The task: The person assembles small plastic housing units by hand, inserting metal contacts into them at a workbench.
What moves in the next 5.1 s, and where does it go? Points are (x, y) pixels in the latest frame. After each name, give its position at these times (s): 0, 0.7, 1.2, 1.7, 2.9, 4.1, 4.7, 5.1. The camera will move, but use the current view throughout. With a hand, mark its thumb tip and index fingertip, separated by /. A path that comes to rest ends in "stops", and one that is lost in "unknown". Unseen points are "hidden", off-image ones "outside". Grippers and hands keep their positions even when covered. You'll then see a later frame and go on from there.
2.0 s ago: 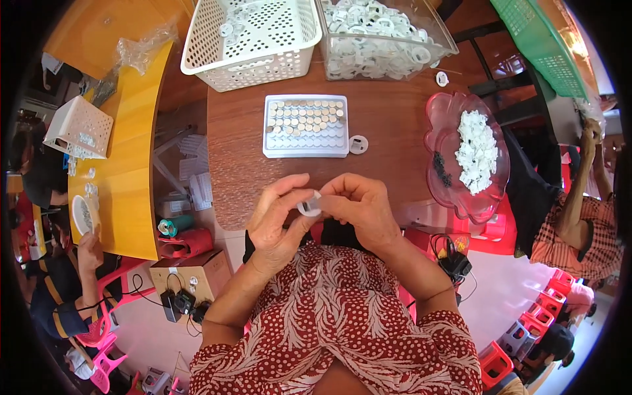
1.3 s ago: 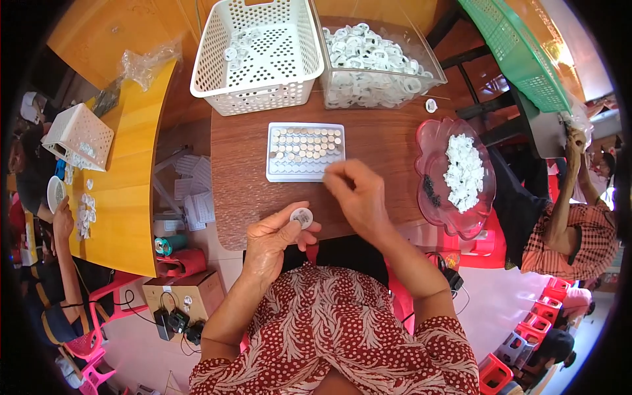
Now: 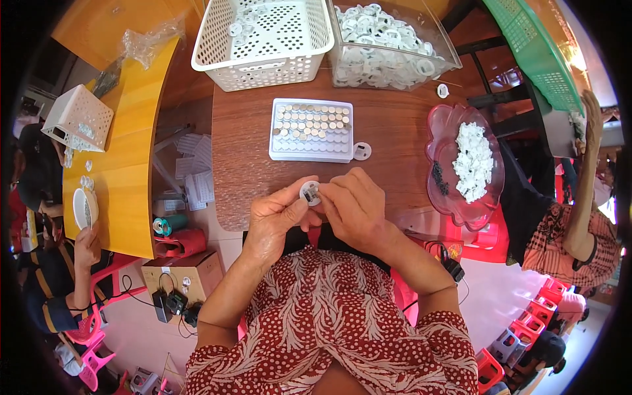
round white plastic housing: (311, 194) (314, 205) (317, 209) (317, 212) (306, 194) (316, 206) stops
silver button cell: hidden hidden hidden (319, 212) (307, 194) hidden hidden hidden
left hand: (306, 200)/(312, 180) (312, 212)/(319, 194) (313, 215)/(320, 196) (313, 218)/(322, 198) (301, 197)/(310, 183) (312, 213)/(319, 191) (318, 216)/(325, 195) (315, 211)/(322, 190)
right hand: (326, 192)/(327, 189) (328, 210)/(324, 202) (328, 218)/(327, 210) (324, 209)/(332, 204) (350, 128)/(355, 125) (327, 208)/(326, 204) (329, 206)/(333, 202) (322, 203)/(328, 200)

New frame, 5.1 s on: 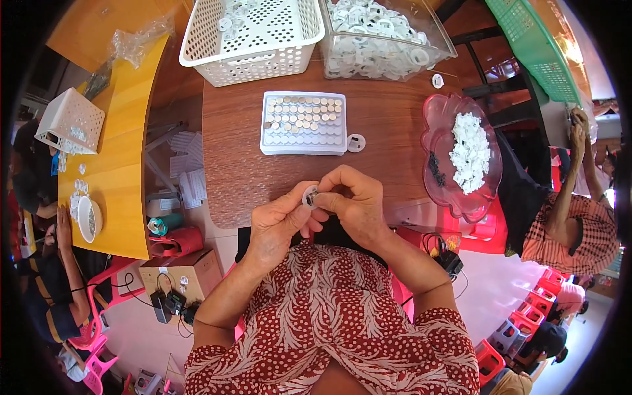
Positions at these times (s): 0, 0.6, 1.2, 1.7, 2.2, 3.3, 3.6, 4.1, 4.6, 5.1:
round white plastic housing: (311, 197) (307, 200) (309, 195) (305, 190) (301, 194) (295, 197) (305, 189) (294, 189) stops
left hand: (309, 205)/(317, 184) (303, 204)/(313, 185) (304, 200)/(314, 182) (300, 192)/(309, 174) (294, 199)/(308, 181) (294, 193)/(300, 184) (304, 191)/(308, 178) (296, 191)/(298, 177) stops
right hand: (316, 197)/(322, 193) (318, 196)/(318, 191) (311, 191)/(318, 183) (312, 186)/(316, 180) (310, 192)/(314, 186) (367, 174)/(371, 164) (363, 152)/(367, 144) (462, 158)/(464, 152) (452, 136)/(455, 132) (449, 127)/(455, 123)

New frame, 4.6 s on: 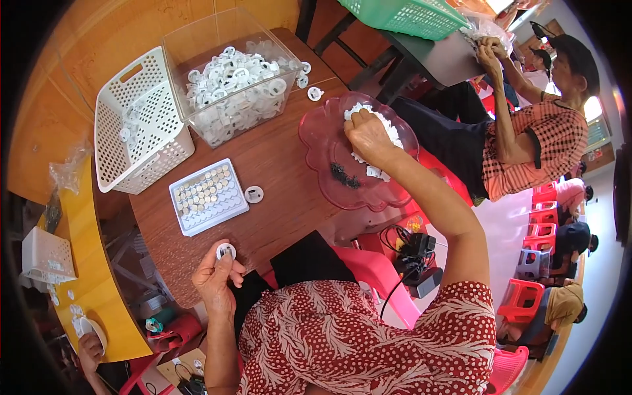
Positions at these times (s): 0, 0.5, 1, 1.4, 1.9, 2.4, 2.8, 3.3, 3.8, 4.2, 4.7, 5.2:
round white plastic housing: (226, 252) (227, 252) (226, 253) (226, 252) (240, 245) (234, 239) (227, 242) (236, 244) (239, 248) (237, 250) stops
small white plastic cover: hidden hidden hidden hidden (289, 238) (259, 245) (250, 249) (248, 241) (242, 241) (239, 251) hidden hidden
left hand: (227, 254)/(226, 242) (228, 253)/(227, 241) (228, 254)/(227, 242) (227, 253)/(226, 241) (251, 253)/(238, 231) (254, 250)/(232, 225) (245, 253)/(227, 229) (238, 254)/(234, 232) (244, 259)/(239, 235) (243, 258)/(239, 237) stops
right hand: (354, 135)/(354, 130) (347, 128)/(351, 121) (339, 138)/(343, 133) (342, 131)/(344, 131) (296, 236)/(295, 232) (264, 241)/(257, 235) (265, 248)/(254, 238) (258, 241)/(256, 234) (248, 240)/(246, 237) (246, 247)/(242, 242) (244, 250)/(242, 246) (250, 263)/(238, 249)

